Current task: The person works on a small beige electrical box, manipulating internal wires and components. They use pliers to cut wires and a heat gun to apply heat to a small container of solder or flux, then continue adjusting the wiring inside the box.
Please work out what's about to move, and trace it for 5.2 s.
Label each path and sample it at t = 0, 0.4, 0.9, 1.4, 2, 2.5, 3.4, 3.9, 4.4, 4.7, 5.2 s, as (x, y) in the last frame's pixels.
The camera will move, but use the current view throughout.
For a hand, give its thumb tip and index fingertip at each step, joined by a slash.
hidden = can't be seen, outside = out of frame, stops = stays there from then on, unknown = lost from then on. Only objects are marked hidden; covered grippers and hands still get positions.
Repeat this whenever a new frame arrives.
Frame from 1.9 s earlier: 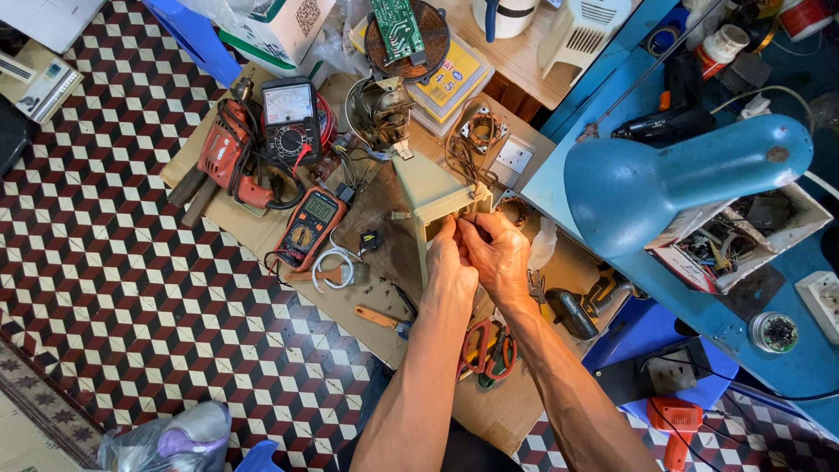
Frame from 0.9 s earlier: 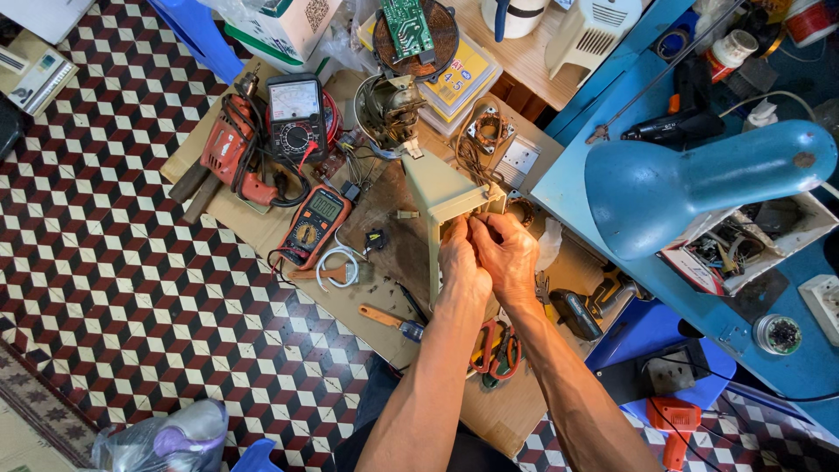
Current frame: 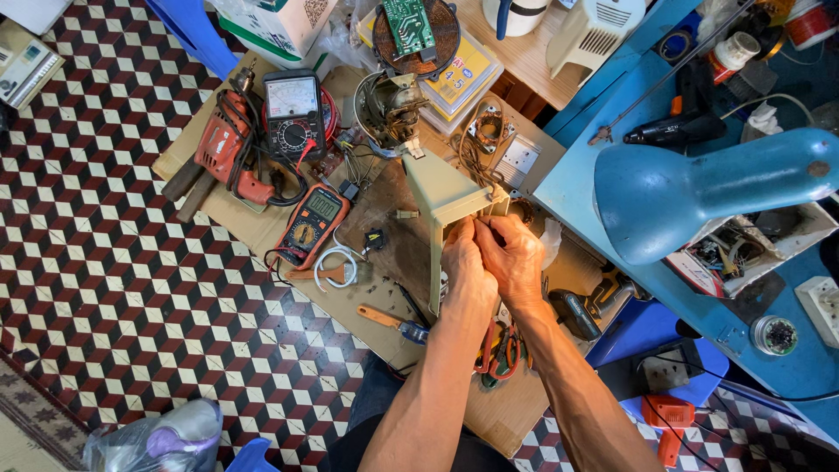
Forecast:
right hand: (477, 225)/(482, 219) (482, 231)/(482, 222) (480, 227)/(482, 221) (483, 235)/(490, 224) (484, 233)/(493, 231) stops

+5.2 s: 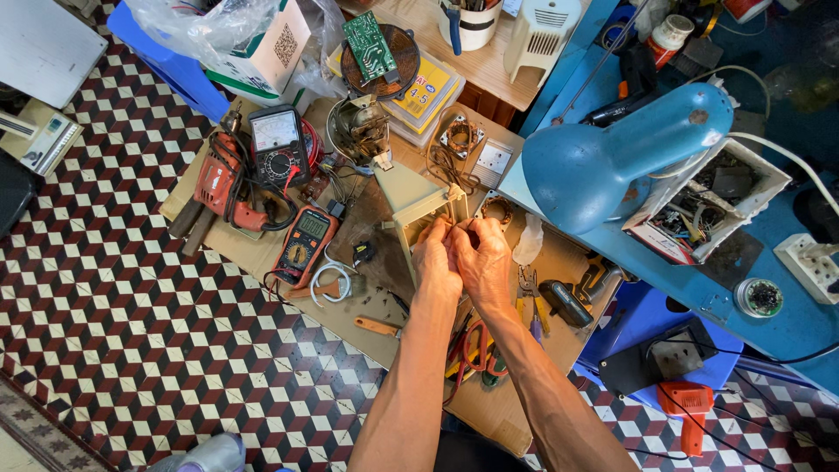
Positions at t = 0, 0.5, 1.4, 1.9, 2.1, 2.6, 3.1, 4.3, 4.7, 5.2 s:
beige fan base housing with wiring: (425, 211) (423, 211) (432, 219) (432, 220) (426, 217) (418, 214) (432, 219) (434, 217) (428, 211) (439, 223)
left hand: (437, 220)/(443, 218) (435, 220)/(437, 220) (434, 291)/(435, 276) (411, 276)/(415, 264) (402, 269)/(407, 255) (411, 269)/(413, 256) (434, 244)/(433, 247) (434, 242)/(431, 243) (430, 242)/(425, 242) (435, 250)/(433, 249)
right hand: (458, 230)/(461, 228) (457, 231)/(461, 230) (478, 239)/(477, 234) (454, 254)/(459, 239) (441, 245)/(450, 238) (445, 249)/(449, 250) (460, 252)/(455, 256) (449, 249)/(447, 252) (441, 247)/(442, 250) (536, 330)/(540, 329)

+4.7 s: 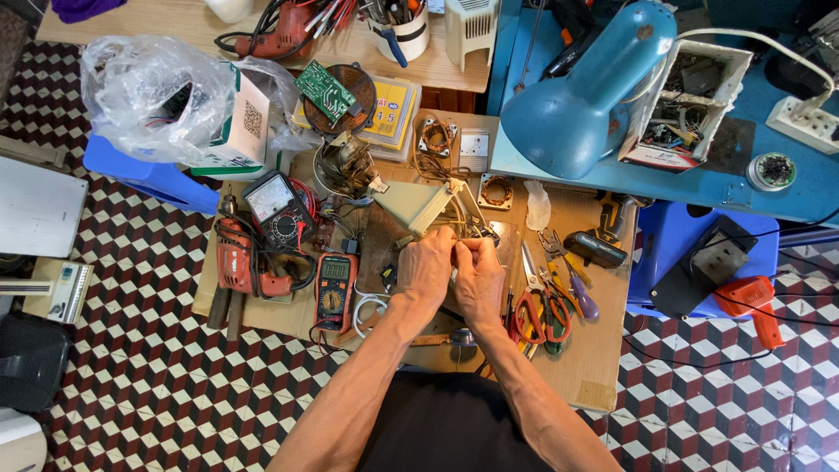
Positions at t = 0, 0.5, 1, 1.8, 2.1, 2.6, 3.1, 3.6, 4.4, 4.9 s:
red-handled scissors: (536, 290) (536, 290) (548, 286) (522, 315) (497, 305) (498, 312) (507, 300) (513, 297) stops
left hand: (449, 243)/(445, 245) (457, 249)/(455, 249) (462, 247)/(461, 241) (463, 242)/(460, 238) (459, 240)/(454, 239) (461, 274)/(459, 268) (455, 240)/(460, 237) (446, 239)/(455, 236) (448, 240)/(458, 237) (457, 248)/(464, 244)
right hand: (462, 244)/(463, 247) (576, 290)/(578, 288) (549, 302)/(563, 298) (507, 346)/(519, 349) (477, 324)/(508, 328) (485, 324)/(498, 347) (500, 315)/(526, 333) (528, 288)/(523, 312) (514, 299)/(531, 323) (513, 306)/(543, 296)

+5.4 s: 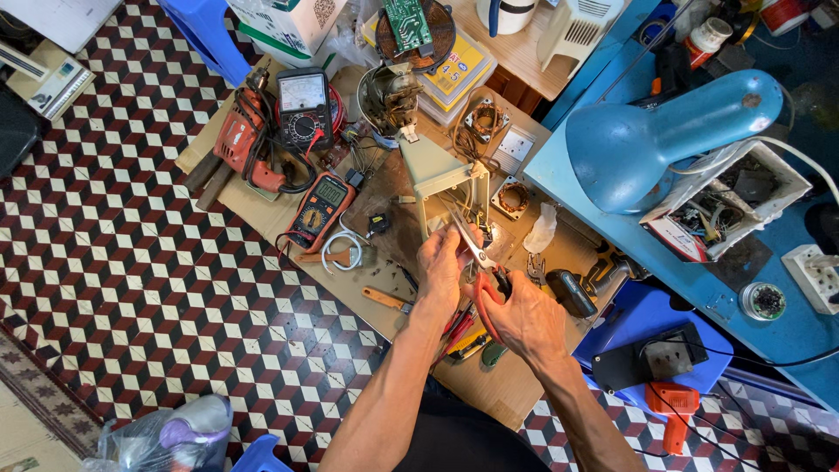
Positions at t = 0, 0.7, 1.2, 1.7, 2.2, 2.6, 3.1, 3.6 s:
red-handled scissors: (484, 266) (477, 265) (478, 255) (473, 263) (471, 259) (465, 270) (525, 305) (525, 308)
left hand: (454, 224)/(464, 226) (454, 225)/(460, 226) (450, 222)/(454, 222) (450, 227)/(446, 231) (449, 227)/(443, 230) (444, 218)/(447, 221) (450, 224)/(456, 229) (449, 230)/(454, 235)
right hand: (470, 286)/(506, 283) (464, 288)/(496, 302) (471, 269)/(503, 281) (465, 279)/(487, 290) (462, 269)/(488, 281) (457, 296)/(478, 298) (511, 324)/(532, 314) (456, 219)/(454, 218)

